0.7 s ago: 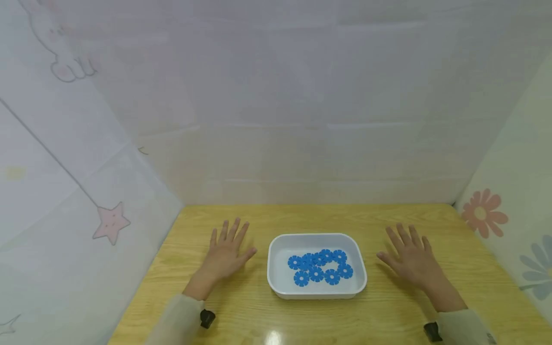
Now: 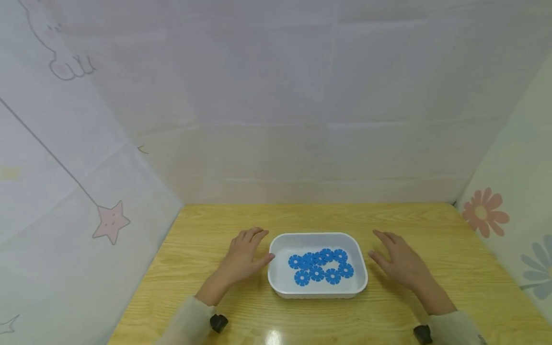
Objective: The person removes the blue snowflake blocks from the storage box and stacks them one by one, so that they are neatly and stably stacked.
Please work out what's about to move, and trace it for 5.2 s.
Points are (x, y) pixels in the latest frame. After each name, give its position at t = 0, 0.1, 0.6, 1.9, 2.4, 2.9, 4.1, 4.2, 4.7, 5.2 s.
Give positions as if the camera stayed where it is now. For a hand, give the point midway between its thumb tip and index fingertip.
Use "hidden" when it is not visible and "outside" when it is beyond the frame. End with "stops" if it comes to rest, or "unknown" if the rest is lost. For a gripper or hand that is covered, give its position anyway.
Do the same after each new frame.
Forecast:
blue snowflake block: (307, 264) (307, 264) (307, 264) (307, 264) (307, 263) (307, 262) (309, 261) (310, 260) (311, 256) (296, 249)
left hand: (264, 243) (267, 245) (279, 251) (299, 263) (299, 265) (301, 265) (302, 264) (303, 262) (305, 257) (290, 250)
right hand: (365, 241) (364, 241) (358, 243) (351, 251) stops

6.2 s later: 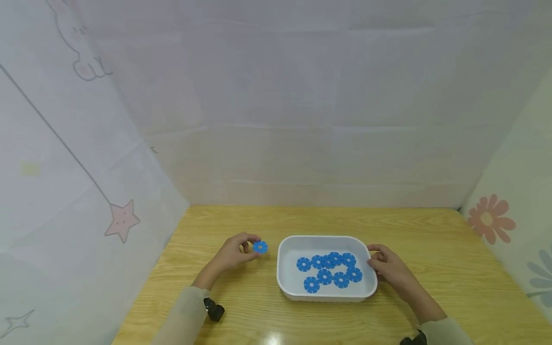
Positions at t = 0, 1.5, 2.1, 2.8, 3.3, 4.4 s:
left hand: (253, 248) (247, 253) (272, 244) (302, 250) (321, 260) (335, 279)

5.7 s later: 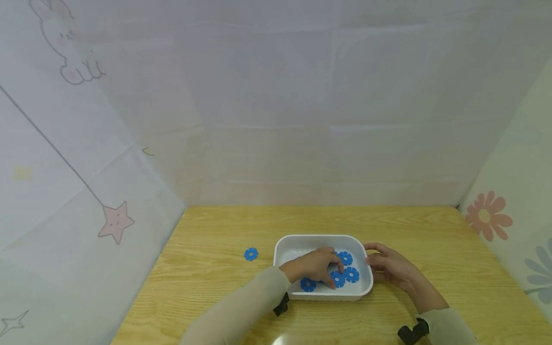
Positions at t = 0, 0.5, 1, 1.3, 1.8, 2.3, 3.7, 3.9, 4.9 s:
blue snowflake block: (338, 279) (339, 280) (339, 280) (335, 272) (293, 244) (255, 241) (252, 253) (251, 253) hidden
left hand: (332, 283) (333, 284) (334, 283) (331, 274) (289, 246) (251, 243) (246, 253) (246, 253) (278, 240)

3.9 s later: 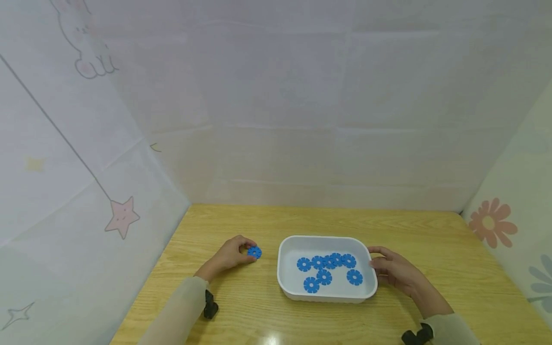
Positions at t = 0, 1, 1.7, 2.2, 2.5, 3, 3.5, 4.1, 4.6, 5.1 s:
left hand: (249, 253) (282, 240) (308, 253) (316, 262) (318, 266) (319, 273) (320, 274) (319, 278) stops

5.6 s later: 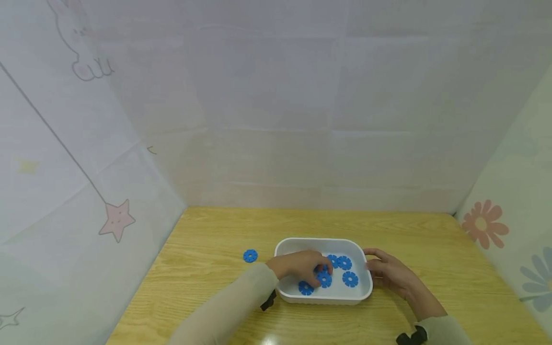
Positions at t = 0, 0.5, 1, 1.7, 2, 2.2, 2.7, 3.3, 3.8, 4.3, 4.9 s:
blue snowflake block: (324, 279) (325, 279) (325, 266) (284, 244) (264, 240) (257, 240) (249, 246) (250, 252) stops
left hand: (318, 282) (318, 281) (318, 268) (278, 245) (258, 241) (251, 242) (242, 248) (243, 253) stops

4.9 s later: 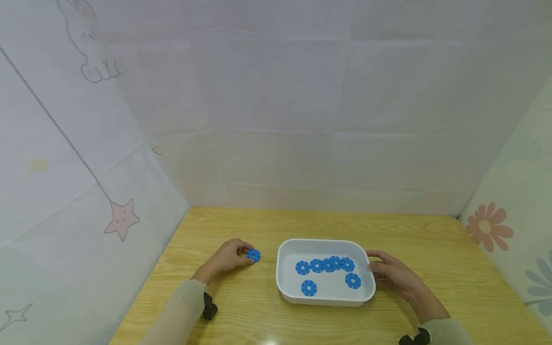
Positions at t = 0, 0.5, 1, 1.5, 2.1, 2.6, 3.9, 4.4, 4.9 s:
left hand: (247, 256) (247, 250) (269, 241) (294, 250) (303, 268) (303, 282) (303, 289) stops

